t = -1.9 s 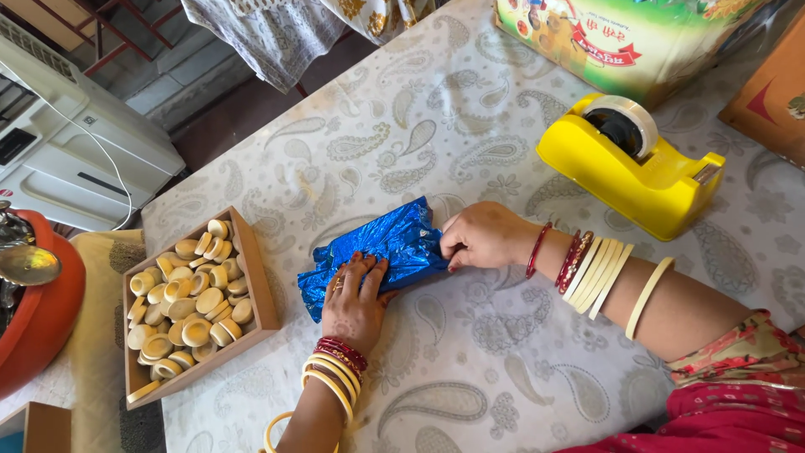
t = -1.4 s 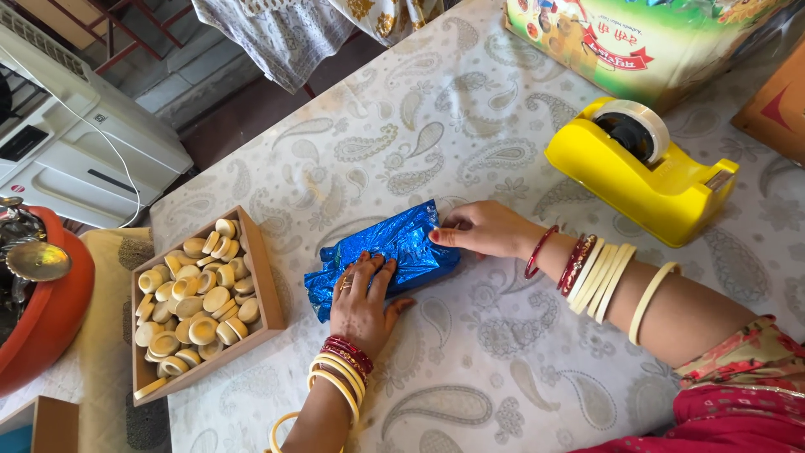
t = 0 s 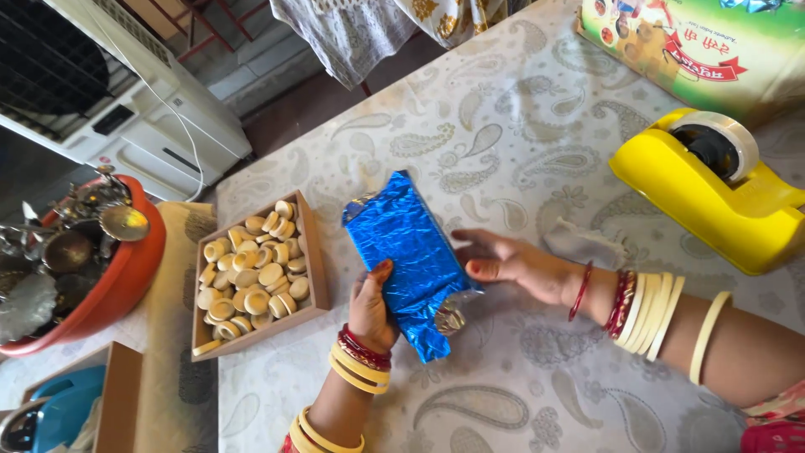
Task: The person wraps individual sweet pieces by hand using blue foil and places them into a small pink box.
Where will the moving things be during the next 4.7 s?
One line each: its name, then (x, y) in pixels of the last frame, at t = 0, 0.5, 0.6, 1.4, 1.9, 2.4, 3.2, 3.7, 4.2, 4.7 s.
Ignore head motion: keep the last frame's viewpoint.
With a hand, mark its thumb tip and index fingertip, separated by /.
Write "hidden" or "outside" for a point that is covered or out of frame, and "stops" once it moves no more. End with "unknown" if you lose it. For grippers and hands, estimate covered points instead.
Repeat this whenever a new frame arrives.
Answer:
blue foil wrapper: (406, 262) (430, 264) (431, 266) (410, 253) (434, 260) (431, 265) (432, 273) (448, 314) (449, 329) (458, 320)
small pink and white box: hidden hidden hidden hidden hidden hidden (431, 299) (425, 278) (436, 276) (446, 267)
left hand: (389, 263)/(398, 246) (414, 269)/(422, 252) (413, 269)/(421, 252) (412, 277)/(396, 257) (427, 286)/(433, 259) (462, 306)/(451, 261) (494, 410)/(484, 383) (459, 337)/(459, 329) (423, 273)/(412, 234) (446, 324)/(409, 230)
right hand: (473, 261)/(451, 237) (463, 302)/(451, 276) (464, 303)/(452, 275) (489, 270)/(478, 230) (507, 238)/(476, 194) (470, 263)/(463, 236) (467, 321)/(452, 294) (469, 315)/(441, 274) (460, 326)/(424, 282) (476, 302)/(435, 253)

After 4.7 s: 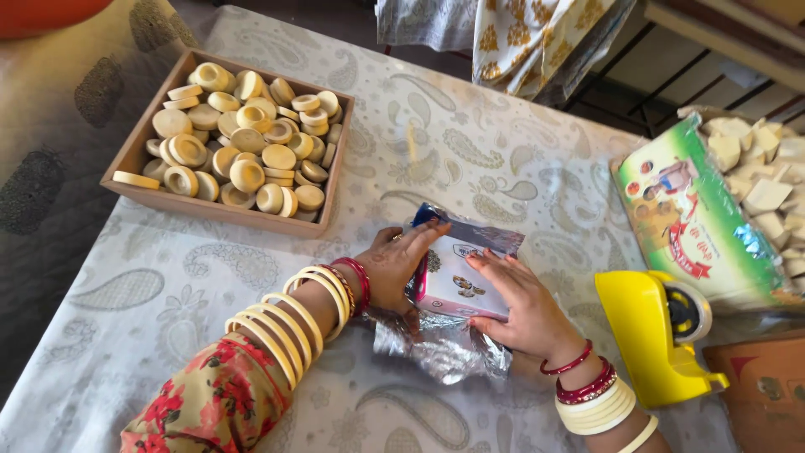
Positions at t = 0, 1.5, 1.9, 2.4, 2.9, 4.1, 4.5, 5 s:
blue foil wrapper: (443, 330) (454, 274) (445, 307) (451, 311) (451, 318) (449, 273) (468, 274) (467, 260)
small pink and white box: (463, 277) (488, 259) (469, 280) (469, 268) (467, 268) (456, 238) (459, 240) (461, 233)
left hand: (420, 325)/(444, 221) (411, 297)/(424, 234) (407, 317)/(427, 207) (411, 315)/(437, 219) (412, 309)/(439, 233) (422, 266)/(418, 237) (427, 271)/(441, 261) (462, 302)/(470, 266)
right hand: (470, 324)/(470, 260) (520, 292)/(512, 256) (505, 275)/(495, 245) (495, 258)/(486, 238) (498, 390)/(492, 317) (473, 269)/(484, 253) (472, 268)/(489, 256) (476, 237)/(487, 203)

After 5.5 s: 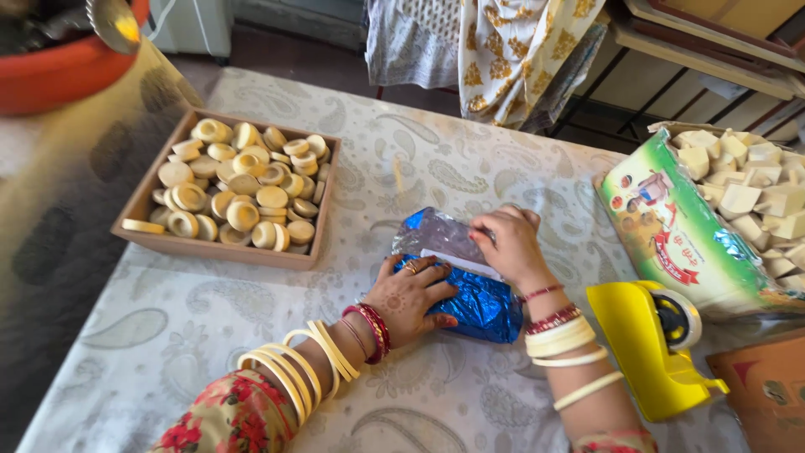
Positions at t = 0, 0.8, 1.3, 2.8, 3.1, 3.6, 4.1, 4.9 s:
blue foil wrapper: (459, 283) (453, 295) (453, 301) (449, 290) (447, 286) (449, 289) (452, 283) (458, 279)
left hand: (453, 323)/(452, 292) (452, 325)/(455, 290) (448, 305)/(458, 267) (435, 288)/(439, 283) (436, 289)/(438, 284) (434, 299)/(434, 299) (443, 314)/(444, 299) (436, 327)/(448, 294)
right hand: (473, 235)/(476, 218) (477, 288)/(469, 282) (479, 285)/(472, 281) (454, 333)/(450, 289) (448, 325)/(449, 286) (466, 334)/(474, 277) (466, 326)/(465, 287) (473, 326)/(488, 306)

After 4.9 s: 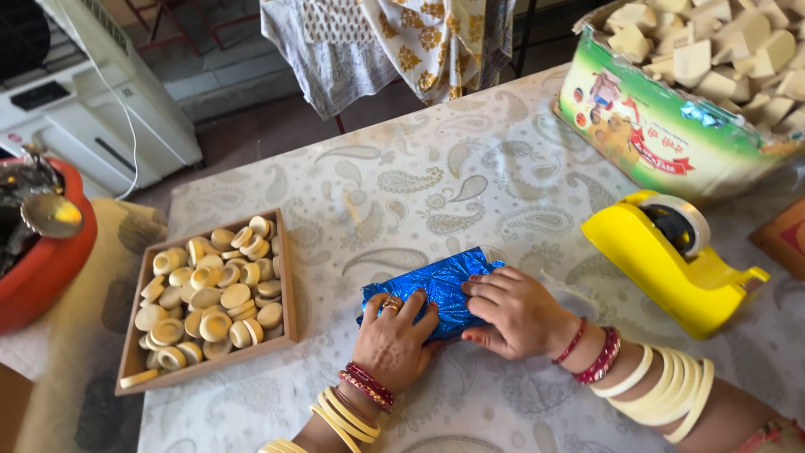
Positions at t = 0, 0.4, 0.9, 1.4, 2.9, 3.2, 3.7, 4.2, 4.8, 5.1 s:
yellow tape dispenser: (664, 262) (664, 262) (664, 262) (664, 262) (652, 267) (665, 268) (679, 271) stops
left hand: (437, 345)/(433, 309) (439, 345)/(430, 314) (446, 349)/(437, 312) (438, 342)/(432, 304) (438, 340)/(430, 304) (438, 343)/(432, 304) (443, 352)/(434, 309) (436, 335)/(434, 321) (444, 350)/(413, 295) (451, 350)/(416, 297)
right hand: (461, 337)/(474, 306) (522, 271)/(534, 275) (738, 266)/(738, 276) (730, 261)/(748, 264) (736, 319)/(734, 327) (740, 328)/(741, 331) (498, 299)/(504, 298) (466, 299)/(486, 294) (462, 314)/(454, 274) (466, 333)/(451, 279)

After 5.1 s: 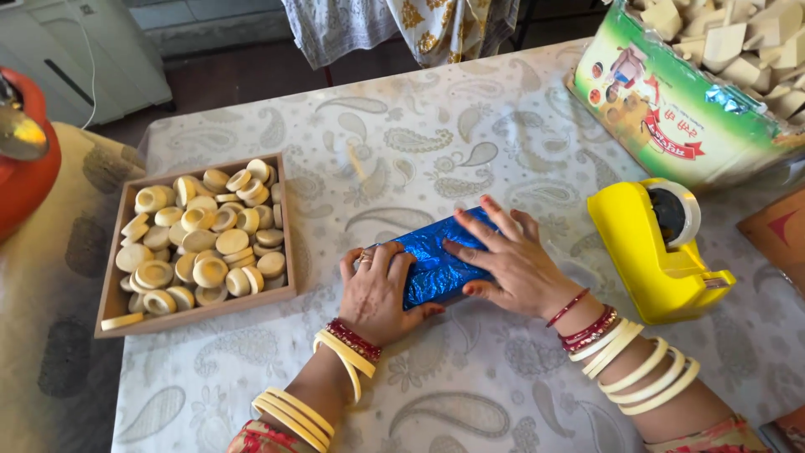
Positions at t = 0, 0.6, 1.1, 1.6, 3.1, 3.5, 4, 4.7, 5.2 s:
blue foil wrapper: (438, 257) (429, 268) (446, 272) (431, 265) (440, 262) (427, 268) (441, 258) (444, 253) (441, 249)
left hand: (443, 310)/(411, 256) (428, 336)/(417, 265) (400, 268)/(386, 246) (405, 280)/(380, 246) (405, 294)/(404, 289) (352, 273)/(334, 258) (420, 299)/(404, 282) (407, 295)/(405, 293) (413, 301)/(411, 295)
right hand: (461, 295)/(448, 240) (473, 289)/(447, 231) (478, 284)/(462, 277) (460, 312)/(431, 313) (459, 330)/(422, 307) (457, 328)/(416, 311) (466, 326)/(427, 303) (462, 327)/(433, 303) (464, 335)/(436, 310)

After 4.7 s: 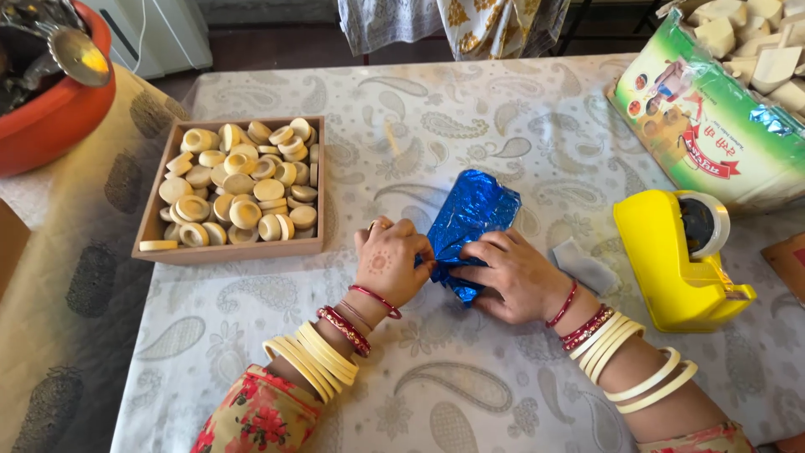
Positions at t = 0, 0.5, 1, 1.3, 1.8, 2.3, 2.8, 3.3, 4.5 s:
blue foil wrapper: (470, 232) (468, 227) (462, 242) (468, 234) (480, 236) (483, 244) (478, 244) (475, 243) (488, 244)
small pink and white box: hidden hidden hidden hidden hidden hidden hidden (479, 209) (457, 211)
left hand: (429, 267)/(427, 264) (435, 272)/(433, 266) (451, 264)/(424, 225) (460, 284)/(428, 236) (468, 205)/(460, 190) (472, 206)/(472, 199) (456, 200)/(464, 197) (451, 192)/(460, 190) (480, 213)/(463, 184)
right hand: (478, 305)/(453, 277) (479, 311)/(456, 283) (502, 210)/(514, 227) (492, 182)/(489, 184) (522, 206)/(504, 184) (514, 207)/(502, 197) (520, 213)/(515, 194) (502, 240)/(497, 217) (515, 212)/(516, 193)

